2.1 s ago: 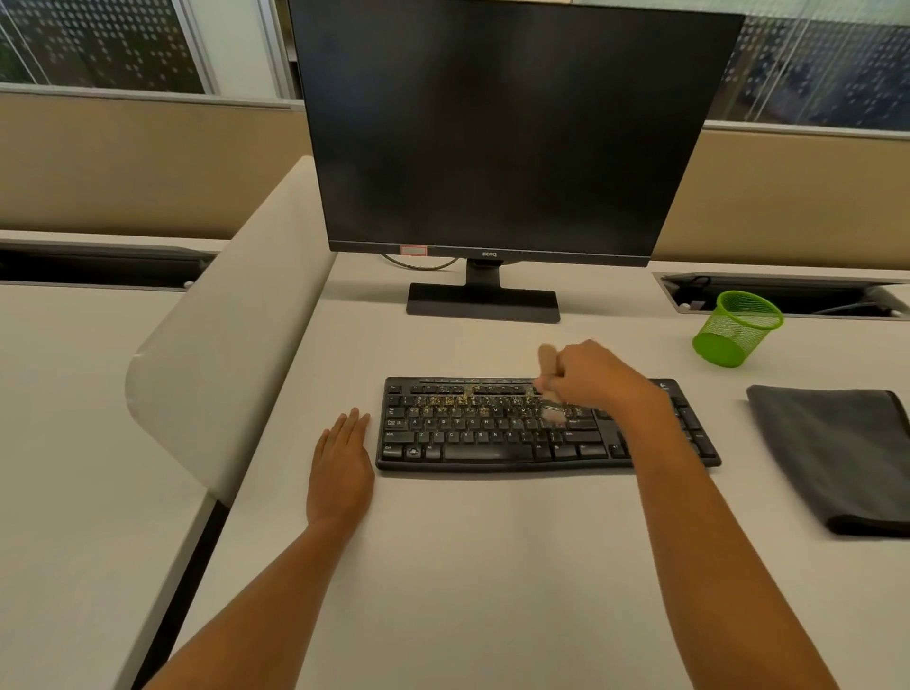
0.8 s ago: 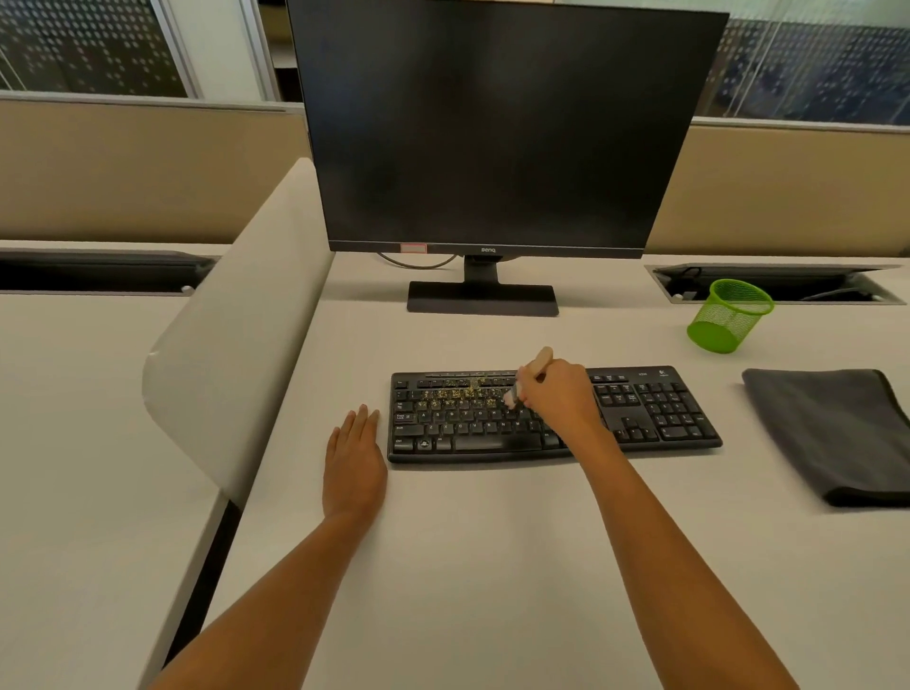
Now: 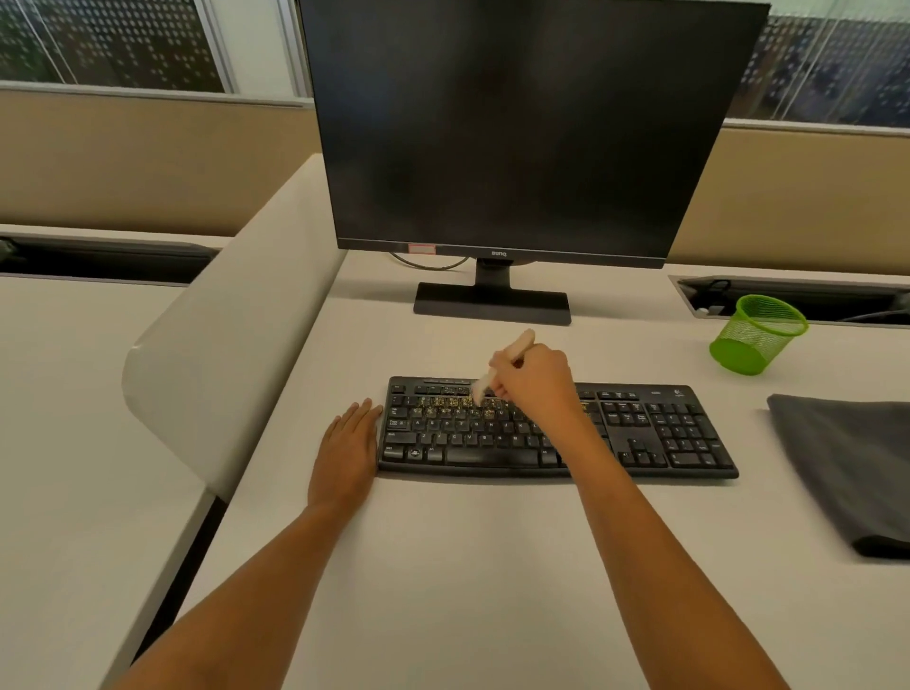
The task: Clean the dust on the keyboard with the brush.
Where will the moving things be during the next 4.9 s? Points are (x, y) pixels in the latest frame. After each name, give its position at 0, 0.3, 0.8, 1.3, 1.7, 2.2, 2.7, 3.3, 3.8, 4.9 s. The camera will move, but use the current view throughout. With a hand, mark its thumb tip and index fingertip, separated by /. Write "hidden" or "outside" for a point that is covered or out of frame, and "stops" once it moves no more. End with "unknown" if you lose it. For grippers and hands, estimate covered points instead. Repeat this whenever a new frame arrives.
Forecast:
small wooden-handled brush: (500, 367) (403, 386) (452, 377) (470, 391) (422, 384) (509, 393) (573, 395) (578, 402) (575, 390) (565, 411)
right hand: (496, 352)/(497, 376) (397, 378)/(399, 385) (442, 375)/(452, 381) (461, 395)/(474, 408) (415, 386)/(416, 391) (500, 397)/(509, 413) (566, 398)/(575, 413) (579, 397)/(576, 418) (573, 378)/(576, 401) (564, 394)/(568, 417)

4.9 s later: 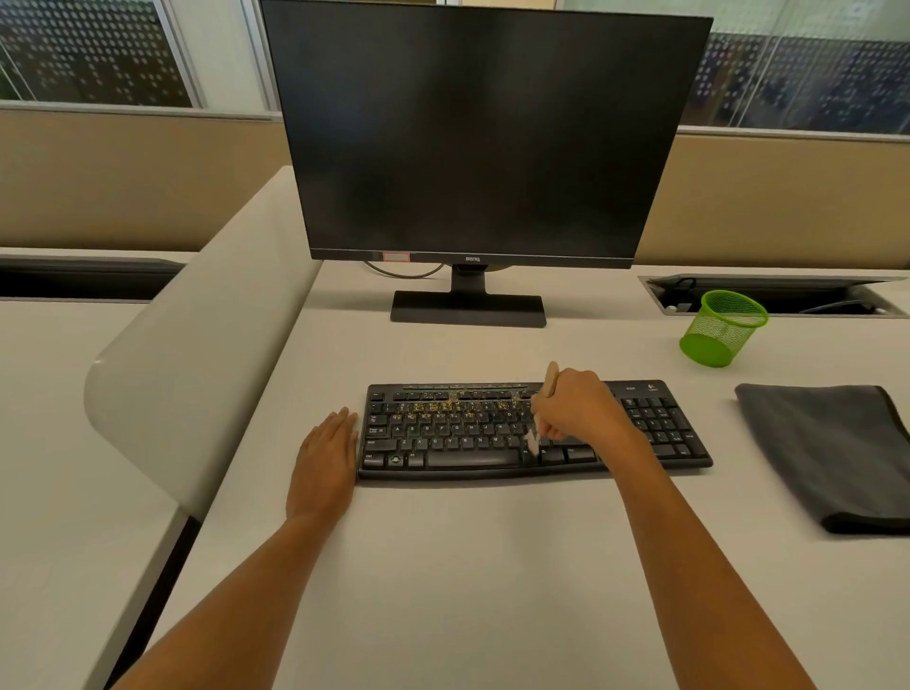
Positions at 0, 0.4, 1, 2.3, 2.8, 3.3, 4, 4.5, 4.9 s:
small wooden-handled brush: (542, 408) (553, 398) (553, 399) (561, 409) (559, 385) (561, 395) (559, 410) (593, 386) (597, 390)
right hand: (540, 392)/(545, 414) (550, 380)/(552, 406) (554, 386)/(559, 420) (553, 393)/(560, 418) (557, 371)/(559, 399) (557, 379)/(563, 405) (555, 412)/(553, 425) (590, 370)/(600, 402) (597, 376)/(602, 397)

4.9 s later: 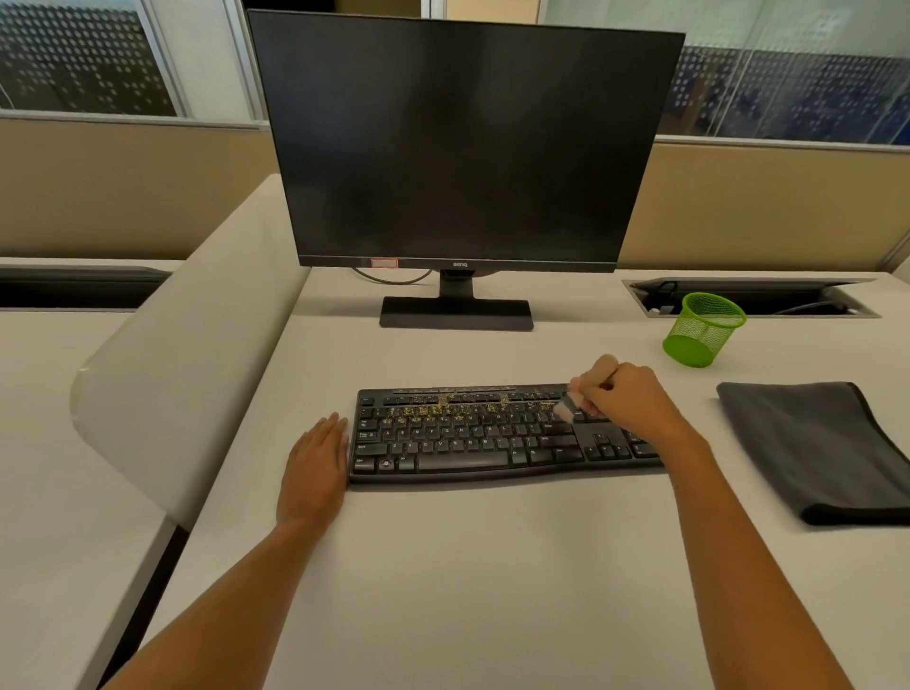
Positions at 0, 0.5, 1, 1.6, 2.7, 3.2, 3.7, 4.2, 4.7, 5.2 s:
small wooden-handled brush: (583, 390) (600, 421) (592, 402) (563, 396) (423, 403) (554, 380) (423, 409) (363, 397) (452, 366) (519, 381)
right hand: (582, 376)/(588, 397) (594, 412)/(600, 434) (590, 391)/(595, 416) (551, 393)/(564, 392) (413, 408)/(411, 404) (546, 368)/(543, 385) (422, 404)/(438, 423) (355, 395)/(349, 395) (445, 361)/(441, 359) (513, 371)/(525, 389)

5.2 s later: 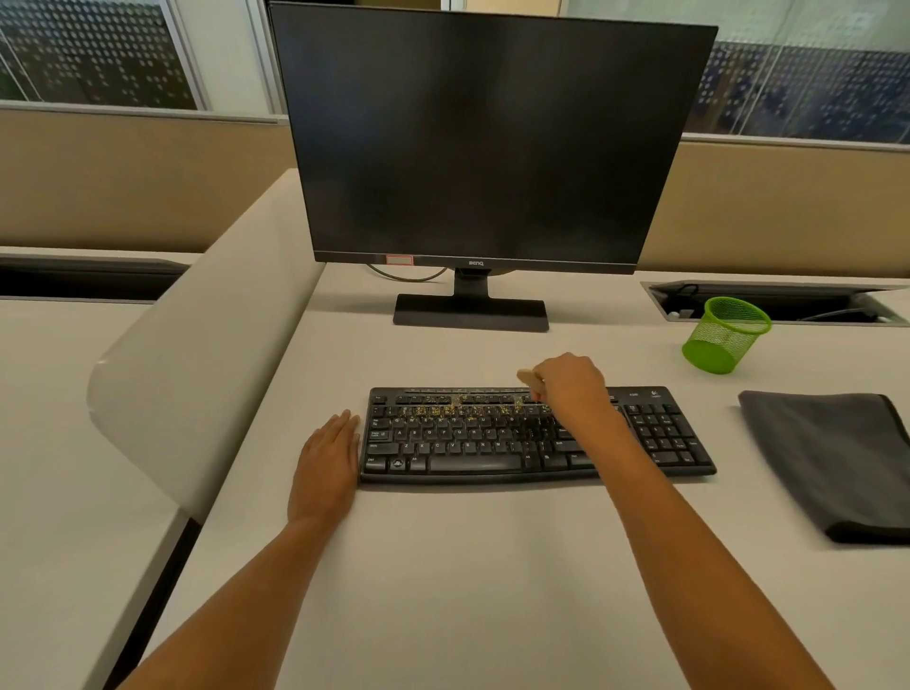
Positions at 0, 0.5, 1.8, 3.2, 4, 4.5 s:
small wooden-handled brush: (535, 384) (561, 363) (503, 363) (471, 377) (514, 394) (505, 382)
right hand: (529, 374)/(540, 393) (563, 353)/(558, 373) (507, 362)/(499, 365) (468, 372)/(463, 364) (525, 374)/(516, 376) (518, 375)/(507, 374)

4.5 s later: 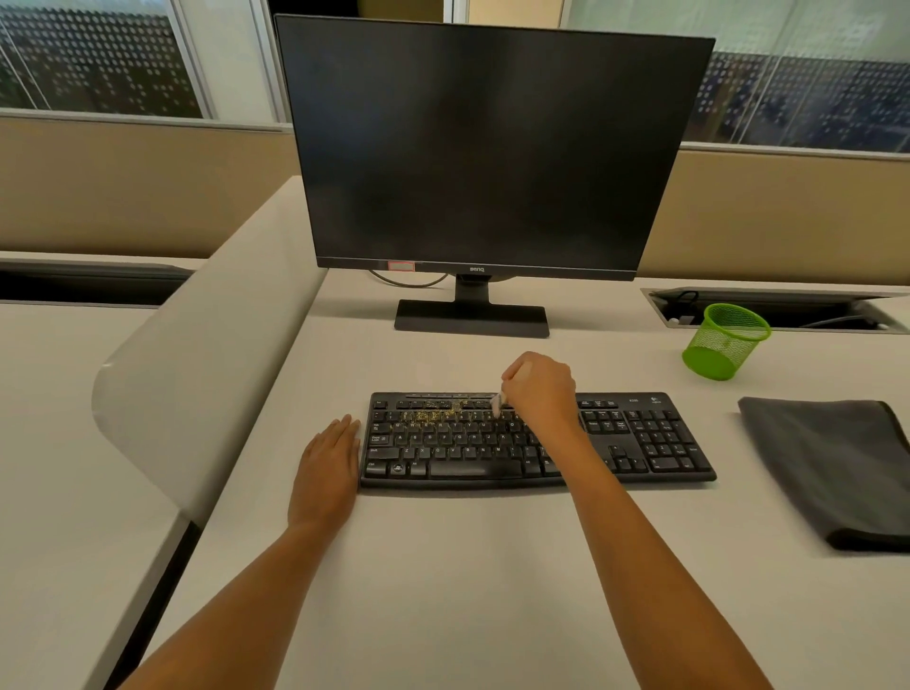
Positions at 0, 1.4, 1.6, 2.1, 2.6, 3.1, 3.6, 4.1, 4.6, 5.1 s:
small wooden-handled brush: (505, 387) (589, 410) (504, 400) (484, 388) (473, 402) (472, 383) (460, 397) (484, 385) (528, 397) (493, 388)
right hand: (518, 380)/(507, 379) (588, 390)/(590, 397) (508, 396)/(509, 412) (483, 383)/(476, 390) (482, 382)/(479, 409) (471, 369)/(467, 372) (458, 381)/(457, 397) (476, 376)/(475, 379) (529, 392)/(525, 413) (488, 389)/(487, 397)

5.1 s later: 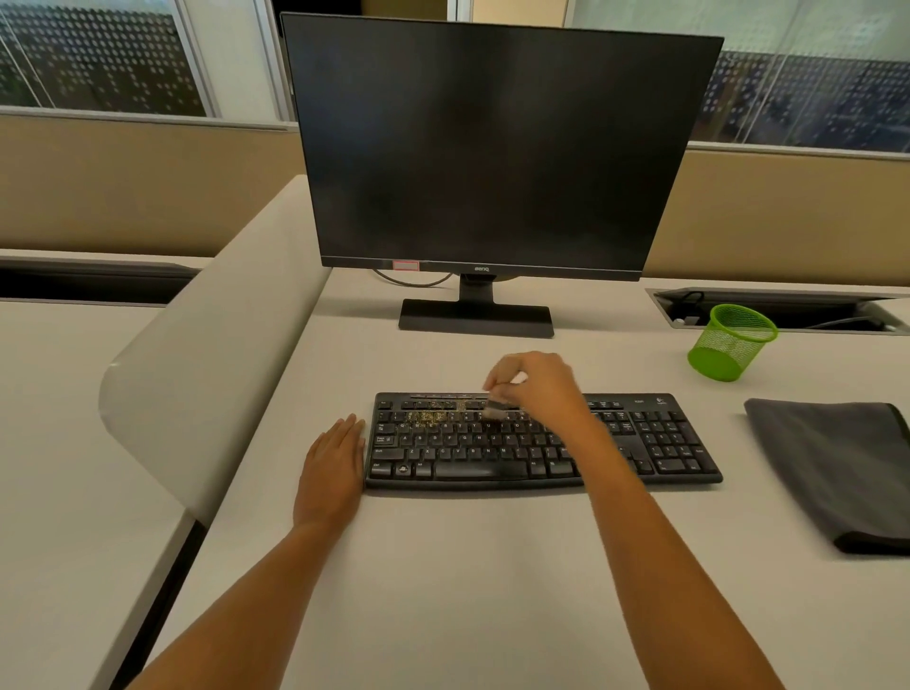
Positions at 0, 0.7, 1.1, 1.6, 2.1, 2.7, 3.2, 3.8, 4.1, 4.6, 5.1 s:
small wooden-handled brush: (499, 388) (475, 401) (541, 385) (530, 406) (552, 416) (549, 401) (540, 390) (536, 415) (531, 401) (529, 409) (544, 400)
right hand: (493, 389)/(493, 398) (469, 398)/(461, 398) (543, 379)/(536, 379) (540, 396)/(532, 399) (564, 399)/(557, 404) (558, 393)/(549, 397) (549, 381)/(536, 382) (545, 400)/(543, 405) (539, 393)/(526, 393) (537, 404)/(523, 407) (550, 389)/(551, 401)

